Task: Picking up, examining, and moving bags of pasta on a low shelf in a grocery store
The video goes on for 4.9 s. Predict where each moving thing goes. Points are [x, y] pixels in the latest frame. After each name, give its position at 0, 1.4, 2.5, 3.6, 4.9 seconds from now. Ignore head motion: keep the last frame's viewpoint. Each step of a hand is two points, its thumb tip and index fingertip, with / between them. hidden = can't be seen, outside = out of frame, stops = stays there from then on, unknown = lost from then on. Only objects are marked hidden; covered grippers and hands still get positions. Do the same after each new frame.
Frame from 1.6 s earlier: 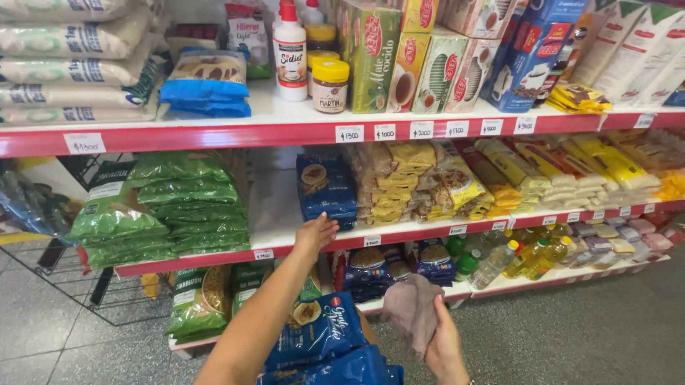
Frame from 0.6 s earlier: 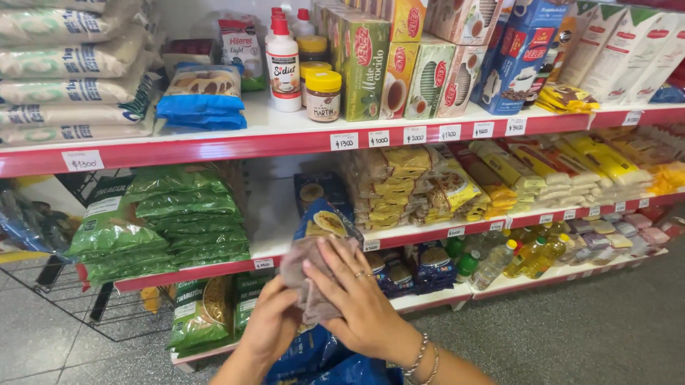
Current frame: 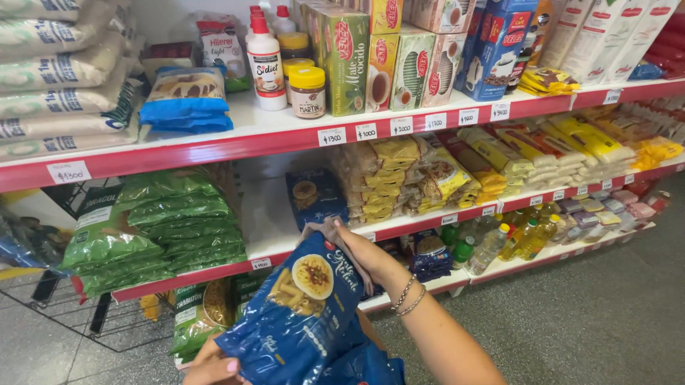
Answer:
grey-mauve cleaning cloth: [334, 235] [408, 314] [408, 300] hidden [385, 308]
blue Gusto Aldente pasta bag: [296, 310] [309, 335] [309, 335] hidden hidden
blue Gusto Aldente pasta bag: [317, 197] [317, 197] [288, 211] [289, 313] [313, 340]
left hand: [239, 360]/[243, 346] [312, 251]/[317, 253] [271, 224]/[271, 229] [220, 364]/[227, 333] [266, 329]/[247, 319]
right hand: [335, 222]/[317, 235] [406, 291]/[397, 294] [431, 287]/[417, 283] [334, 231]/[317, 246] [378, 295]/[379, 306]

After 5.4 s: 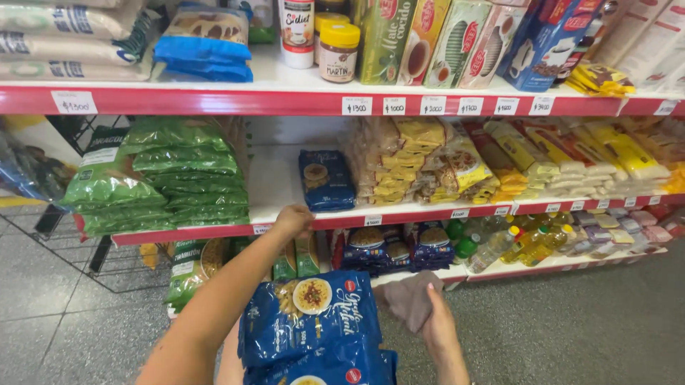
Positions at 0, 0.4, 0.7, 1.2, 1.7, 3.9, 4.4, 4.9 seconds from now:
grey-mauve cleaning cloth: [409, 299] [416, 301] [411, 289] [405, 269] [396, 244] [350, 183] [268, 185] [319, 163]
blue Gusto Aldente pasta bag: [325, 180] [327, 179] [321, 189] [456, 373] hidden [160, 318] [222, 231] [256, 186]
left hand: [315, 215]/[311, 215] [314, 203]/[310, 202] [295, 190]/[289, 190] [309, 331]/[308, 292] [285, 269]/[277, 242] [159, 351]/[172, 308] [286, 267]/[297, 266] [282, 254]/[284, 256]
right hand: [430, 287]/[423, 281] [438, 289]/[425, 282] [439, 274]/[423, 270] [404, 253]/[392, 238] [406, 259]/[408, 232] [345, 181]/[340, 172] [268, 201]/[262, 192] [311, 166]/[316, 153]

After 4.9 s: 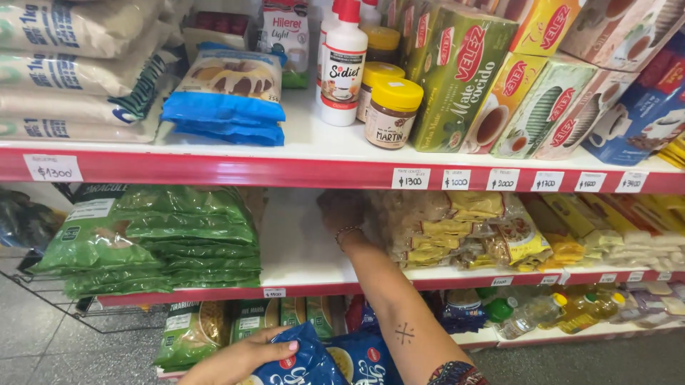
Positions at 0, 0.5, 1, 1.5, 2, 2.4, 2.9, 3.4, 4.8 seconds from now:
grey-mauve cleaning cloth: [340, 205] [343, 231] [331, 255] [571, 250] [554, 249] stops
blue Gusto Aldente pasta bag: [291, 366] outside outside [278, 373] outside outside outside outside [272, 347]
left hand: [298, 341]/[299, 332] [298, 357]/[312, 349] [289, 361]/[299, 347] [259, 342]/[274, 334] outside/[179, 335] outside outside outside outside/[227, 350]
right hand: [331, 207]/[337, 193] [323, 248]/[330, 239] [338, 274]/[330, 266] [569, 235]/[565, 233] [489, 301]/[476, 280] outside/[370, 361] outside [438, 380]/[410, 368] outside/[377, 299]

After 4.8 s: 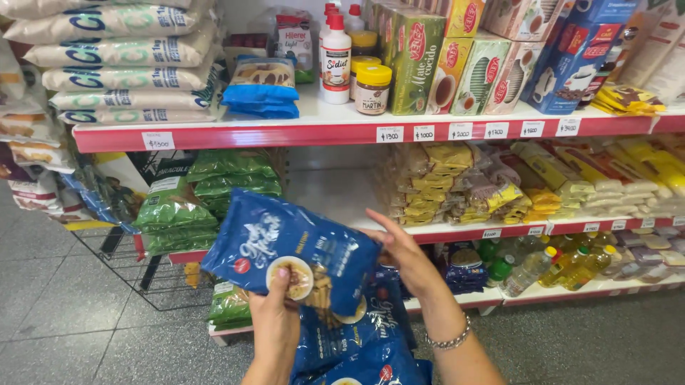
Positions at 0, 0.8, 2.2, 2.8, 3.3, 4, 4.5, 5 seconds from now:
blue Gusto Aldente pasta bag: [292, 252] [343, 262] [350, 279] [360, 281] [355, 277] [355, 275] [341, 269] [380, 224]
left hand: [287, 271]/[263, 258] [349, 271]/[320, 200] [317, 261]/[309, 258] [335, 253]/[343, 246] [325, 240]/[332, 234] [341, 263]/[317, 216] [328, 260]/[322, 248] [312, 274]/[318, 252]
right hand: [383, 240]/[361, 214] [340, 234]/[332, 206] [395, 250]/[397, 238] [399, 251]/[408, 227] [385, 240]/[377, 231] [393, 224]/[386, 218] [357, 271]/[368, 230] [428, 222]/[400, 214]

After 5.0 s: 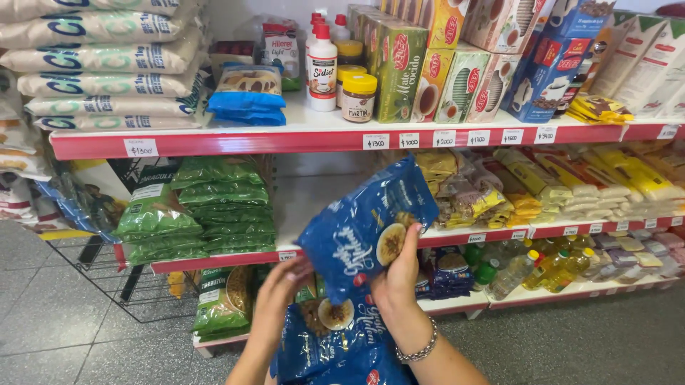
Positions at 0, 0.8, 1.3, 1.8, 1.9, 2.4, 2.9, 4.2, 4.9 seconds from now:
blue Gusto Aldente pasta bag: [326, 329] [326, 329] [326, 329] [326, 329] [326, 329] [326, 329] [359, 262] outside [307, 329]
blue Gusto Aldente pasta bag: [367, 228] [306, 265] [348, 251] [344, 200] [351, 196] [354, 199] [342, 206] stops
left hand: [300, 279]/[306, 257] [286, 229]/[288, 230] [336, 261]/[318, 233] [337, 197]/[329, 196] [342, 196]/[337, 193] [344, 209]/[330, 194] [322, 295]/[311, 285] [307, 287]/[320, 280] [300, 303]/[307, 265]
right hand: [415, 226]/[388, 218] [373, 266]/[353, 232] [370, 234]/[357, 230] [408, 268]/[405, 249] [413, 271]/[410, 252] [422, 286]/[416, 271] [405, 310]/[398, 310] [327, 292]/[341, 277] [361, 266]/[359, 263]

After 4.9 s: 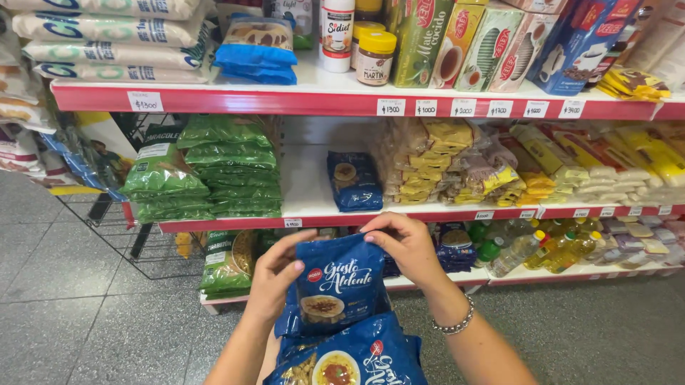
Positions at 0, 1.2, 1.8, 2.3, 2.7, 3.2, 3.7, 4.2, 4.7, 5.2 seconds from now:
blue Gusto Aldente pasta bag: [335, 282] [283, 235] [339, 253] [337, 265] [315, 228] [315, 209] [358, 165] [360, 172] stops
left hand: [306, 267]/[313, 230] [273, 250]/[276, 243] [323, 289]/[289, 193] [312, 246]/[328, 229] [279, 268]/[291, 232] [313, 212]/[303, 202] [353, 154]/[349, 155] [353, 157]/[326, 155] [331, 235]/[321, 224] [289, 294]/[279, 275]
right hand: [368, 235]/[366, 231] [353, 260]/[345, 213] [341, 241]/[335, 206] [345, 216]/[333, 201] [392, 182]/[383, 176] [371, 262]/[368, 246] [389, 296]/[375, 285] [392, 292]/[379, 285] [412, 275]/[401, 273] [365, 280]/[364, 258]

